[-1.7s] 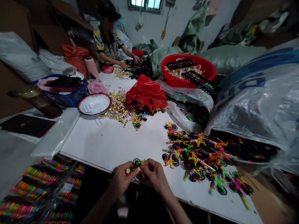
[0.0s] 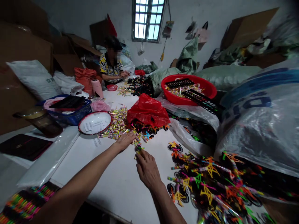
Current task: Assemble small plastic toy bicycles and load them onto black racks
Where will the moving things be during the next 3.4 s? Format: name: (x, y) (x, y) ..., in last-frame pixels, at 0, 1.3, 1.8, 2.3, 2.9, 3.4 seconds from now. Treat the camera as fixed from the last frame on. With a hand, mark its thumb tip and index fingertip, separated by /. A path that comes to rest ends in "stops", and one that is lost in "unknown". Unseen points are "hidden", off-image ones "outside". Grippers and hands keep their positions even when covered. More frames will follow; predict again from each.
yellow toy bicycle with green handlebar: (139, 150) (144, 167) (140, 188) (138, 193) hidden hidden
bunch of small candy tubes: (128, 135) (120, 185) (125, 191) (126, 199) (122, 177) (135, 147)
left hand: (132, 140)/(136, 140) (126, 182)/(129, 177) (135, 192)/(135, 188) (135, 198)/(136, 196) (130, 173)/(130, 170) (134, 154)/(138, 152)
right hand: (140, 164)/(137, 155) (148, 170)/(148, 165) (140, 185)/(141, 194) (137, 188)/(138, 197) (144, 145)/(142, 143) (149, 140)/(149, 138)

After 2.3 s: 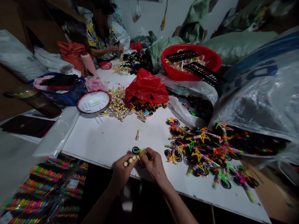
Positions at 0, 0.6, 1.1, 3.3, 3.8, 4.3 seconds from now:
yellow toy bicycle with green handlebar: (140, 155) hidden hidden (163, 136) stops
bunch of small candy tubes: (130, 161) (125, 146) (135, 123) (122, 154) (118, 154) (113, 152)
blue toy bicycle: (147, 113) (146, 112) (147, 113) (138, 164) (133, 155) (142, 153)
left hand: (138, 159)/(138, 159) (132, 143)/(132, 141) (134, 129)/(138, 127) (129, 151)/(130, 157) (124, 155)/(124, 156) (121, 150)/(123, 150)
right hand: (139, 152)/(140, 159) (144, 121)/(141, 120) (148, 116)/(148, 115) (145, 156)/(142, 156) (136, 157)/(136, 156) (144, 153)/(142, 154)

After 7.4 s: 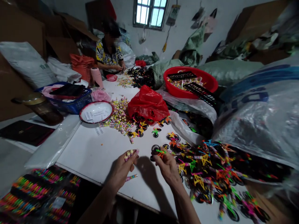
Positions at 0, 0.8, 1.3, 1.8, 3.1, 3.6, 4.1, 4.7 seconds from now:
bunch of small candy tubes: hidden (125, 173) (127, 181) (135, 179) (120, 165) (127, 175) (133, 184) (127, 146)
orange toy bicycle with green handlebar: (158, 152) (144, 169) (144, 186) (146, 172) hidden hidden hidden hidden
green toy bicycle with orange handlebar: (156, 132) (156, 132) (156, 132) (156, 132) (135, 166) (141, 168) (142, 172) (187, 134)
right hand: (150, 156)/(149, 156) (145, 169)/(145, 174) (144, 183)/(143, 181) (153, 168)/(148, 167) (139, 168)/(134, 165) (144, 165)/(144, 170) (141, 171)/(144, 176) (184, 137)/(182, 134)

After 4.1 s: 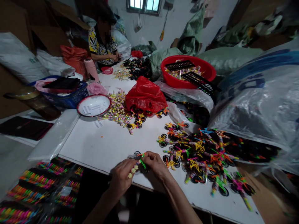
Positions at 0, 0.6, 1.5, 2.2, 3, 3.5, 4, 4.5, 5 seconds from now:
bunch of small candy tubes: (133, 170) (126, 137) (123, 158) (122, 166) (132, 167) (119, 133) (123, 143) (128, 154) (132, 161)
green toy bicycle with orange handlebar: (142, 160) (184, 124) (221, 136) stops
yellow toy bicycle with pink handlebar: (132, 126) (132, 126) (142, 144) (136, 161) (135, 157) hidden hidden hidden hidden
yellow toy bicycle with orange handlebar: hidden hidden (141, 123) (141, 123) (141, 123) (141, 121) (139, 141) (143, 152) (141, 153)
left hand: (135, 169)/(139, 164) (125, 139)/(131, 133) (131, 157)/(131, 154) (134, 165)/(133, 163) (130, 165)/(138, 160) (123, 131)/(123, 130) unknown
right hand: (141, 159)/(144, 163) (181, 126)/(179, 124) (144, 146)/(146, 148) (136, 157)/(138, 163) (135, 154)/(139, 160) (148, 124)/(149, 120) (140, 141)/(139, 144) (142, 149)/(142, 154) (140, 152)/(141, 158)

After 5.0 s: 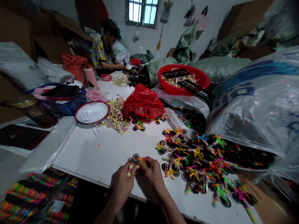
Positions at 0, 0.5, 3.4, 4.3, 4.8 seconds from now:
bunch of small candy tubes: (130, 170) (129, 172) (109, 147) (118, 134) (125, 144)
yellow toy bicycle with orange handlebar: (139, 162) (144, 172) hidden hidden hidden
yellow and green toy bicycle: (139, 126) (139, 126) (186, 136) hidden hidden
left hand: (135, 165)/(135, 170) (141, 168)/(139, 173) (117, 140)/(116, 138) (119, 134)/(122, 133) (125, 139)/(125, 141)
right hand: (138, 160)/(140, 167) (144, 167)/(146, 173) (173, 135)/(173, 137) (131, 143)/(127, 143) (134, 139)/(129, 139)

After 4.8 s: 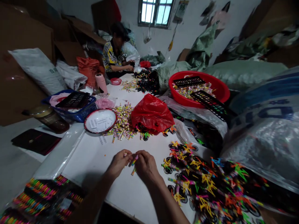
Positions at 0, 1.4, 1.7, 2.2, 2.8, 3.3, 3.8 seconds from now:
bunch of small candy tubes: (131, 159) (133, 168) (127, 164) (128, 164) (126, 173) (130, 174) (122, 160)
green toy bicycle with pink handlebar: (145, 136) (145, 136) (146, 134) (144, 155) (139, 169) (150, 165) hidden
left hand: (131, 153)/(131, 154) (130, 163)/(132, 159) (132, 160)/(131, 158) (133, 164)/(132, 161) (136, 173)/(134, 172) (135, 172)/(134, 168) (128, 156)/(128, 157)
right hand: (140, 155)/(135, 154) (133, 170)/(132, 168) (144, 139)/(143, 134) (146, 160)/(143, 152) (140, 164)/(139, 164) (154, 160)/(152, 161) (143, 145)/(140, 144)

